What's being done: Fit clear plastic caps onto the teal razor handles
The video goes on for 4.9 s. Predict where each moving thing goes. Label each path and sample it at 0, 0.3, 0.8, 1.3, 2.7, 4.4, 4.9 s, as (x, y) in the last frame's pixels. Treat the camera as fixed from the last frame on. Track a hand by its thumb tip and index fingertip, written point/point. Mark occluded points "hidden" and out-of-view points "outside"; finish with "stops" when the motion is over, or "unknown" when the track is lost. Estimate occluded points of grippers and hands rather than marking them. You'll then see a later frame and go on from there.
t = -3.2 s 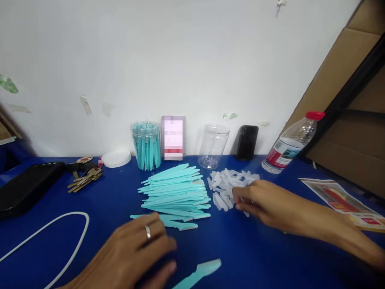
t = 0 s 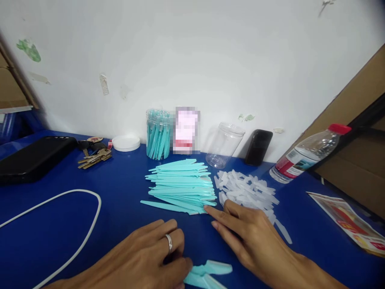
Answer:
teal razor with clear cap: (203, 269) (203, 269) (203, 269) (201, 260) hidden hidden hidden
teal razor handle: (177, 208) (184, 220) (191, 243) (195, 249) (189, 229) (191, 255) (190, 268)
clear plastic cap: hidden hidden (233, 200) (233, 202) (218, 218) (217, 256) (223, 272)
left hand: (182, 272)/(190, 279) (179, 268)/(179, 256) (167, 245)/(189, 247) (180, 271)/(200, 261) (167, 227)/(172, 242) (167, 257)/(174, 268) (169, 221)/(179, 218)
right hand: (216, 222)/(203, 214) (225, 228)/(205, 234) (239, 195)/(231, 198) (236, 200)/(232, 205) (224, 215)/(216, 216) (219, 245)/(219, 259) (230, 199)/(223, 198)

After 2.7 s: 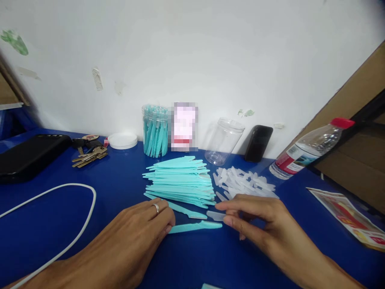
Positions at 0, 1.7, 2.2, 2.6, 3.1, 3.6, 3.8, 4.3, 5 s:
teal razor handle: (186, 228) (188, 256) (187, 270) stops
teal razor handle: (177, 208) (177, 208) (176, 210) (178, 218) (181, 231) (182, 229) (186, 242) (186, 252) (171, 242)
clear plastic cap: (217, 216) (216, 255) (222, 271) stops
clear plastic cap: (221, 197) (221, 197) (221, 197) (224, 204) (221, 222) (216, 228) (214, 242) (209, 253) (198, 246)
left hand: (164, 226)/(170, 241) (164, 256)/(172, 268) (166, 220)/(177, 216) unknown
right hand: (223, 213)/(215, 214) (218, 243)/(218, 258) (229, 196)/(223, 195) (230, 204)/(226, 210) (216, 228)/(225, 228) (208, 241)/(221, 238) (207, 251)/(222, 254) (208, 255)/(209, 250) (236, 189)/(232, 196)

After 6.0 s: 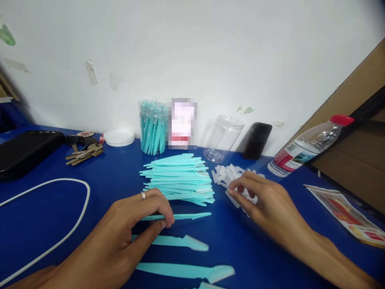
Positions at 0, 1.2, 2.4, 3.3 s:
teal razor handle: (176, 217) (172, 206) (172, 205) (178, 218)
clear plastic cap: (233, 198) (220, 206) (232, 198) (227, 212)
left hand: (165, 216)/(171, 231) (168, 207)/(170, 214) (167, 204)/(169, 211) (176, 216)/(175, 227)
right hand: (234, 190)/(230, 194) (223, 197)/(215, 198) (229, 186)/(226, 201) (217, 215)/(215, 210)

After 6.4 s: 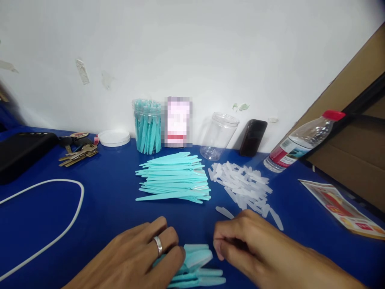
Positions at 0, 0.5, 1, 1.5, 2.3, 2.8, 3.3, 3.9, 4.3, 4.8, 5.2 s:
teal razor handle: hidden hidden (183, 261) (185, 260) (161, 273) stops
teal razor handle: hidden hidden (180, 250) (181, 250) (160, 259) stops
teal razor handle: (168, 197) (168, 197) (168, 197) (168, 197) (169, 196) (169, 195) (171, 207) (169, 214) (168, 218) (162, 213) (163, 212)
clear plastic cap: (224, 212) (224, 212) (224, 212) (224, 212) (223, 211) (225, 224) (226, 229) (229, 235) (224, 231) (230, 244) (230, 244)
right hand: (226, 249)/(226, 270) (226, 247)/(224, 270) (233, 261)/(227, 283) (224, 247)/(218, 265) (226, 212)/(230, 214) (235, 222)/(235, 233) (235, 229)/(228, 235) (236, 234)/(219, 229) (236, 240)/(221, 232) (243, 255)/(219, 238) (246, 249)/(221, 240)

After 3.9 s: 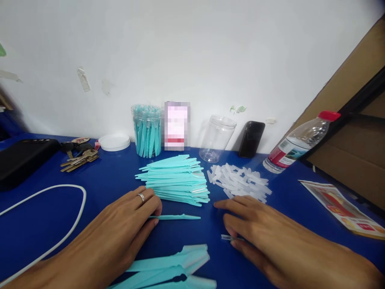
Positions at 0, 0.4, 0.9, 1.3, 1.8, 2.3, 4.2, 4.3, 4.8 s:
teal razor handle: (168, 217) (167, 221) (162, 216) (163, 215) (163, 215) (171, 214) (174, 239) (171, 225) (170, 246)
clear plastic cap: (228, 238) (223, 233) (229, 247) (230, 247) (228, 239) (217, 221) (198, 237) (194, 225) (194, 240)
left hand: (158, 214)/(160, 220) (148, 218)/(155, 226) (158, 219)/(157, 225) (157, 220)/(156, 227) (157, 220)/(156, 226) (160, 223)/(165, 214) (160, 239)/(163, 254) (158, 224)/(163, 237) (166, 245)/(177, 261)
right hand: (235, 236)/(219, 231) (235, 242)/(220, 235) (243, 257)/(218, 241) (245, 251)/(220, 242) (236, 241)/(216, 231) (222, 219)/(228, 234) (216, 246)/(201, 242) (219, 229)/(209, 223) (235, 190)/(233, 195)

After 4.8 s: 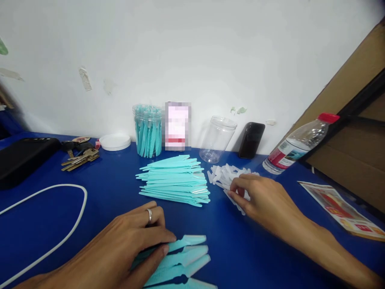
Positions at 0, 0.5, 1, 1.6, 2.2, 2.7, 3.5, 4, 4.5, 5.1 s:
teal razor handle: hidden hidden hidden (171, 194) (164, 201) (165, 213) (167, 216) (167, 216) (170, 233) (169, 238)
clear plastic cap: (231, 197) (224, 203) (224, 203) (224, 207) (229, 212) (225, 227) (214, 207) (214, 207) (206, 223) (202, 235)
left hand: (167, 244)/(177, 260) (157, 216)/(177, 201) (136, 217)/(174, 205) (143, 211)/(178, 199) (153, 207)/(164, 204) (154, 214)/(166, 212) (156, 217)/(168, 218) (156, 217)/(168, 219) (161, 232)/(173, 237) (162, 234)/(175, 245)
right hand: (235, 190)/(233, 196) (231, 200)/(231, 209) (229, 201)/(231, 211) (233, 208)/(230, 214) (236, 219)/(229, 219) (220, 215)/(223, 219) (217, 208)/(224, 210) (217, 208)/(224, 210) (210, 228)/(218, 228) (201, 247)/(214, 242)

